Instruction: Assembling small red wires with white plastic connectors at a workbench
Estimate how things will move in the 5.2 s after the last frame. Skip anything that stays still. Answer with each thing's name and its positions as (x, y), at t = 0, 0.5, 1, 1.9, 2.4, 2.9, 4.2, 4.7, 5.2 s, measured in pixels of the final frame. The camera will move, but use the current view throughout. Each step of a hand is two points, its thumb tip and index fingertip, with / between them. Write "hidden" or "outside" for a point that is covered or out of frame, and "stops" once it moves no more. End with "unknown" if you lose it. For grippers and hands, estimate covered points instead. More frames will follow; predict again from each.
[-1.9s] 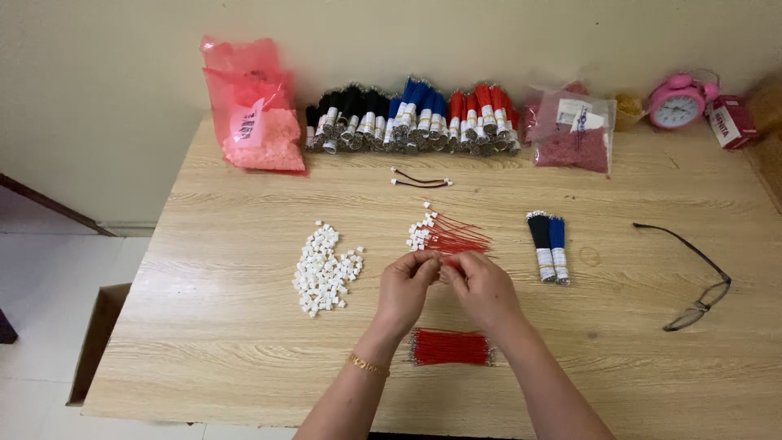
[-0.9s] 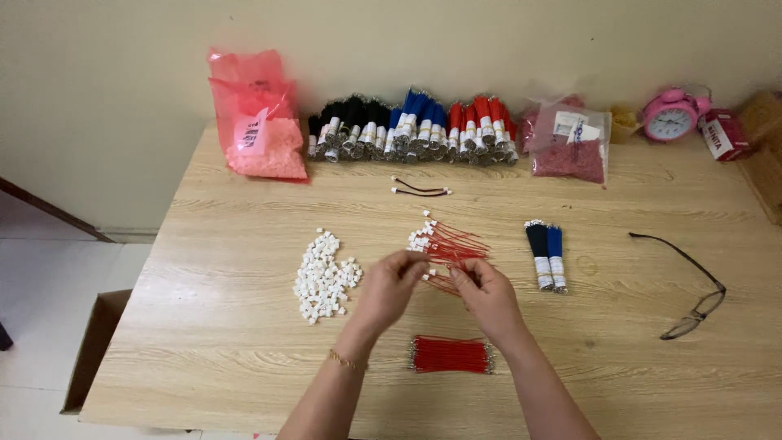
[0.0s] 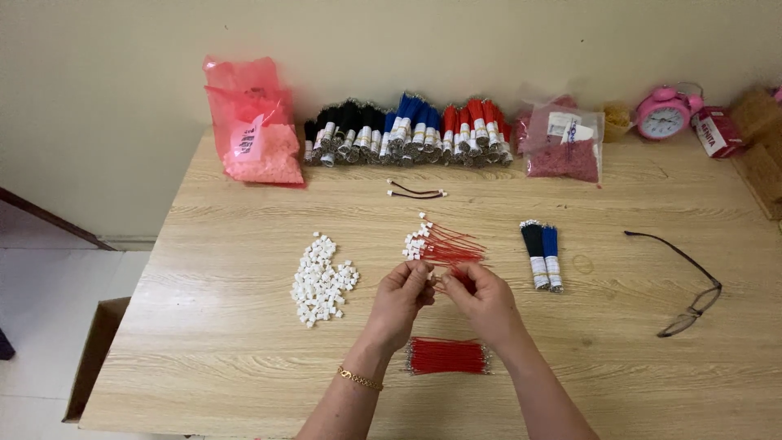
small bunch of red wires: (461, 279) (456, 277) (454, 275) (452, 278) (450, 282) (449, 281) (447, 276) (456, 258) (457, 238)
white plastic connector: (430, 275) (432, 272) (430, 273) (432, 275) (433, 278) (431, 275) (430, 273) (444, 254) hidden
left hand: (424, 265)/(433, 268) (425, 270)/(436, 264) (424, 270)/(437, 261) (425, 273)/(435, 264) (428, 278)/(436, 271) (425, 275)/(432, 270) (426, 272)/(431, 269) (353, 232)/(352, 217) (316, 239)/(317, 234)
right hand: (443, 281)/(442, 279) (439, 282)/(440, 280) (439, 276)/(444, 275) (440, 281)/(445, 279) (440, 287)/(445, 286) (436, 281)/(441, 282) (434, 278)/(440, 279) (452, 263)/(452, 262) (464, 247)/(457, 232)

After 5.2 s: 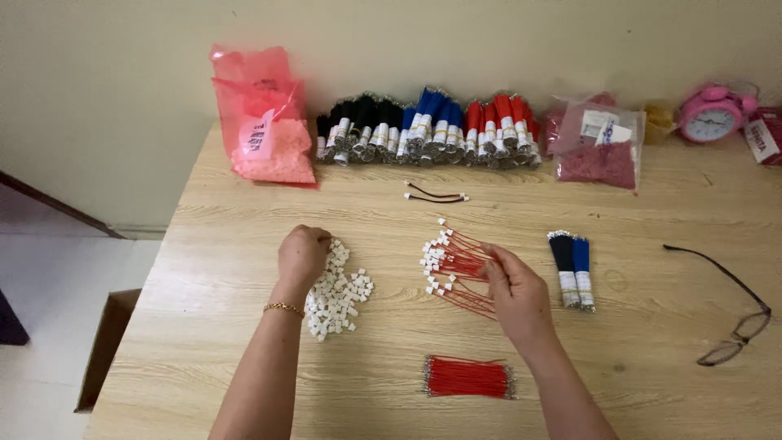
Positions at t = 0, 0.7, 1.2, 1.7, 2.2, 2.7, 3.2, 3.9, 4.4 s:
small bunch of red wires: (484, 257) (496, 290) (494, 296) (488, 294) (489, 305) (483, 306) (481, 308) stops
left hand: (328, 243)/(329, 238) (341, 238)/(339, 226) (348, 260)/(358, 260) (449, 295)/(454, 286) (458, 305)/(455, 296) (454, 303)/(455, 287) stops
right hand: (491, 267)/(483, 250) (485, 289)/(480, 287) (480, 296)/(477, 290) (481, 298)/(476, 306) (477, 308)/(476, 308) (473, 311)/(472, 303) (471, 315)/(471, 305) (471, 312)/(471, 305) (465, 310)/(465, 305)

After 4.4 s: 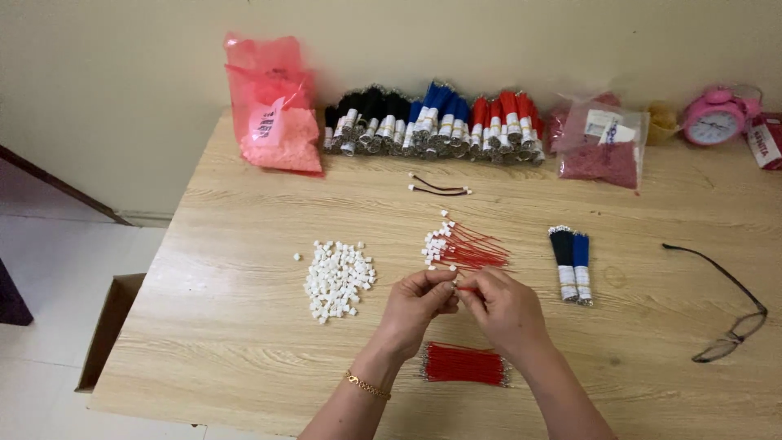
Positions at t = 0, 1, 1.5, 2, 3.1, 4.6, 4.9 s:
small bunch of red wires: (474, 291) (468, 271) (470, 279) (481, 286) stops
left hand: (451, 284)/(454, 274) (363, 241)/(360, 238) (409, 252)/(410, 241) (459, 281)/(458, 277) (455, 282)/(460, 275) (444, 280)/(445, 269) (447, 281)/(449, 270)
right hand: (463, 294)/(463, 289) (468, 271)/(462, 263) (462, 283)/(460, 275) (461, 283)/(460, 277) (461, 284)/(457, 284) (470, 284)/(471, 282) (468, 289)/(469, 284)

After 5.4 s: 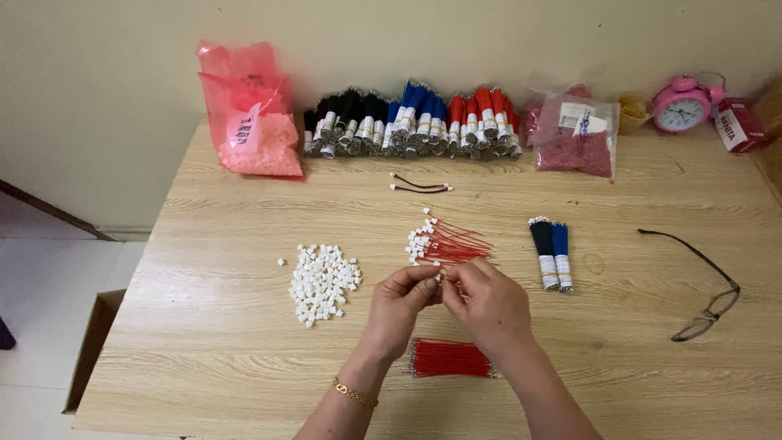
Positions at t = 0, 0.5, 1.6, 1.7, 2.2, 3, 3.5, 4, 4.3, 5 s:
left hand: (433, 280)/(436, 270) (391, 261)/(391, 247) (423, 269)/(430, 256) (423, 269)/(430, 257) (422, 268)/(429, 262) (421, 271)/(428, 261) (425, 271)/(432, 262) (427, 274)/(432, 268) (430, 271)/(434, 264) (364, 269)/(363, 272)
right hand: (446, 284)/(451, 283) (437, 273)/(437, 269) (439, 279)/(439, 275) (442, 281)/(441, 278) (444, 282)/(440, 284) (444, 282)/(440, 287) (444, 284)/(444, 289) (440, 280)/(446, 286) (440, 279)/(449, 285) (432, 342)/(434, 326)

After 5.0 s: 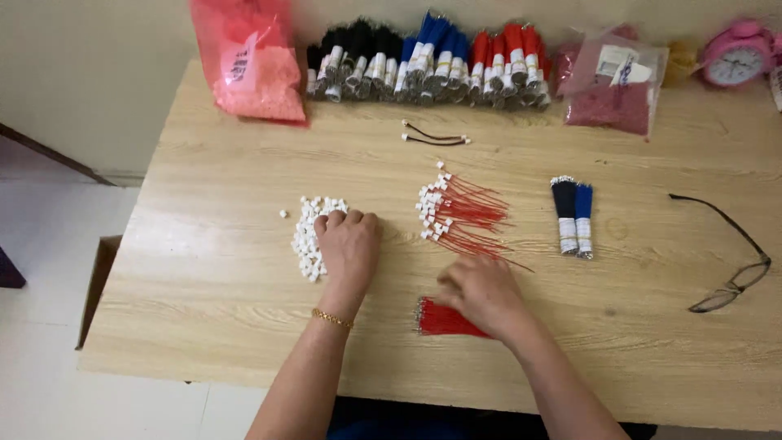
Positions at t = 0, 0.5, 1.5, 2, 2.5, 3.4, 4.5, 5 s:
thicker bunch of red wires: hidden (440, 289) (476, 247) (471, 250) (481, 240) (480, 243) (479, 246) (472, 248)
left hand: (371, 226)/(371, 229) (400, 231)/(402, 222) (440, 243)/(448, 239) (448, 244)/(452, 242) (443, 236)/(450, 230) (434, 231)/(448, 226) (437, 234)/(446, 236) (442, 238)/(445, 244)
right hand: (441, 303)/(443, 287) (446, 298)/(449, 296) (454, 251)/(455, 246) (454, 258)/(458, 254) (461, 246)/(460, 235) (461, 247)/(460, 242) stops

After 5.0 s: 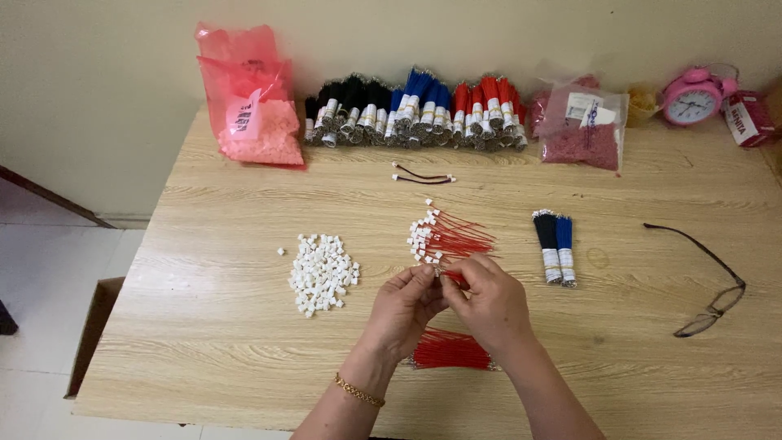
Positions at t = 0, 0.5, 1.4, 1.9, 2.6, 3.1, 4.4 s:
thicker bunch of red wires: (458, 279) (495, 258) (468, 272) (468, 275) (459, 280) (480, 260) (440, 271)
white plastic connector: (281, 251) (281, 251) (374, 261) (435, 268) (439, 274) (433, 259) hidden
left hand: (430, 269)/(433, 276) (419, 256)/(419, 256) (308, 236)/(309, 228) (429, 264)/(440, 260) (430, 270)/(439, 264) (427, 264)/(431, 262) (355, 270)/(349, 267)
right hand: (443, 277)/(448, 275) (492, 245)/(488, 248) (452, 272)/(450, 273) (447, 279)/(446, 272) (447, 284)/(450, 278) (466, 259)/(468, 261) (431, 279)/(433, 274)

